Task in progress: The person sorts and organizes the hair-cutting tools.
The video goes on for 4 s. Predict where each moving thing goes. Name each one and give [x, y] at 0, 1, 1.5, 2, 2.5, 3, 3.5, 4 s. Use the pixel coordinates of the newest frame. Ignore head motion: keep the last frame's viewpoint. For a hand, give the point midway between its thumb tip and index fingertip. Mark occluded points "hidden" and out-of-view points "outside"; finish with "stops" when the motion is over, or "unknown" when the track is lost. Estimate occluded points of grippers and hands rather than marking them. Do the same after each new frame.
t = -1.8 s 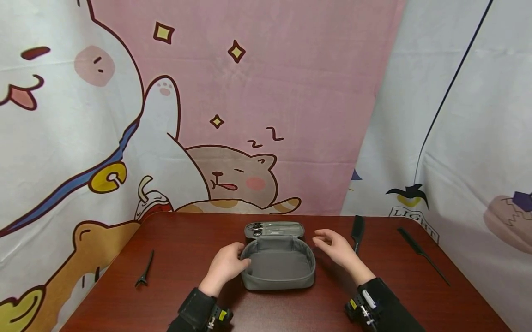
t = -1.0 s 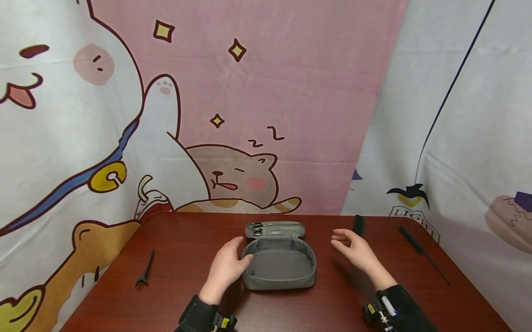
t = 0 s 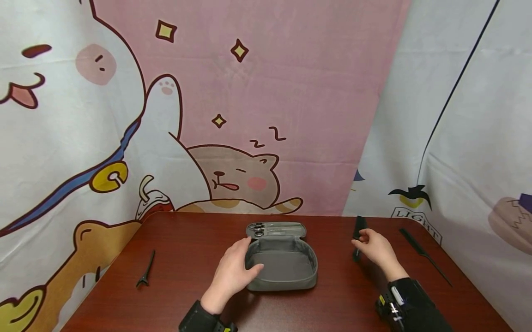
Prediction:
wide black handled comb: [359, 236] [358, 237] [361, 237] [363, 237] [365, 237] [352, 223] [337, 214] [323, 216]
left hand: [258, 252] [272, 263] [276, 266] [277, 268] unknown

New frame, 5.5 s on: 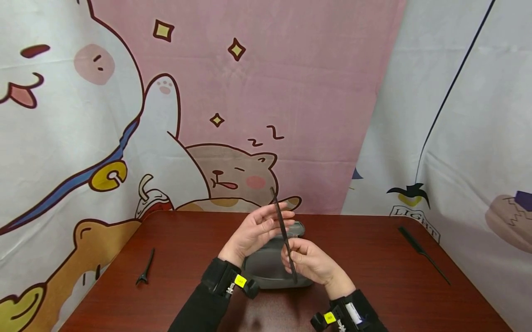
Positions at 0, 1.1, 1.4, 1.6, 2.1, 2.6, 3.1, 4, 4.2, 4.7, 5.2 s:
wide black handled comb: [283, 232] [280, 236] [278, 235] [278, 233] [280, 233] [281, 235] [279, 240] [279, 247] [277, 250] [277, 256] [279, 262]
left hand: [284, 214] [281, 227] [281, 225] [281, 225] [284, 226] [286, 230] [285, 233] [286, 241] [286, 243] [287, 250] [292, 255]
right hand: [291, 256] [290, 255] [295, 246] [299, 240] [306, 237] [309, 239] [313, 245] [315, 255] [316, 256] stops

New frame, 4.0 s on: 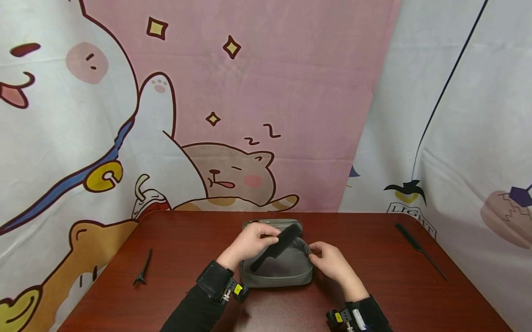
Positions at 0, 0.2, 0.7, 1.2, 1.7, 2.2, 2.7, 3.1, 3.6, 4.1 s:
wide black handled comb: [277, 246] [275, 249] [275, 254] [276, 260] [277, 263] [278, 265] stops
left hand: [284, 239] [284, 242] [285, 249] [289, 254] [292, 257] [292, 259] [292, 260] [291, 261] stops

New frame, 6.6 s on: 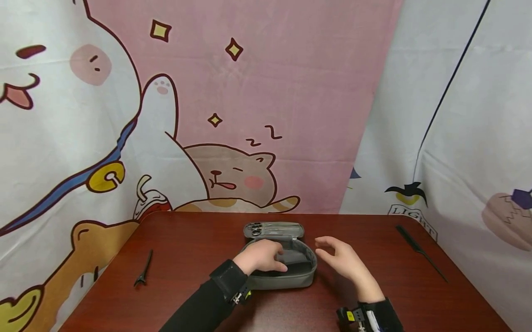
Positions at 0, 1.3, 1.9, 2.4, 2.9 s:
left hand: [288, 263] [257, 246] [250, 252] [248, 257] [246, 257]
right hand: [319, 247] [349, 245] [372, 245] [391, 244] [403, 245]

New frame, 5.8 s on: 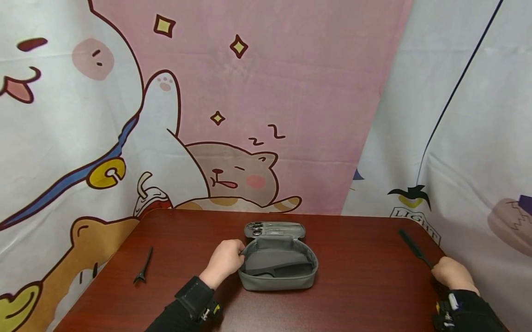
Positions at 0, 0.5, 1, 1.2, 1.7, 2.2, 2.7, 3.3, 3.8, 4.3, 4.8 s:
black rat-tail comb: hidden hidden hidden [388, 238] [367, 229] [353, 229] [339, 230] [324, 237] [315, 241] [305, 242] [296, 246]
left hand: [246, 258] [246, 257] [246, 257] [246, 257] [246, 257] [246, 257] [246, 258] [246, 257] [251, 245] [270, 233] [280, 231]

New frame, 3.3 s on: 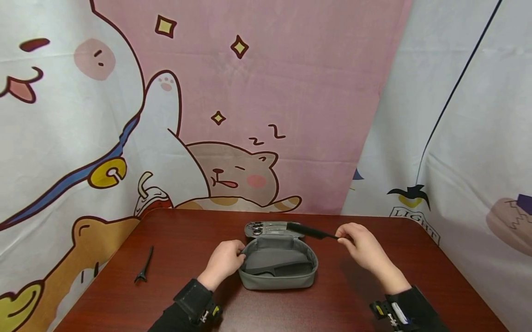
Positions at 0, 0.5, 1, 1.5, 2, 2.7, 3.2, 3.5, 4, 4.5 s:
black rat-tail comb: [324, 235] [315, 239] [305, 240] [299, 244] [295, 244] [293, 246] [291, 245] stops
left hand: [247, 256] [252, 244] [271, 232] [281, 230] [289, 234] [292, 239] [291, 240] [290, 244] [291, 245] [290, 238]
right hand: [342, 242] [331, 243] [318, 244] [308, 248] [303, 250] [299, 252] [297, 253] stops

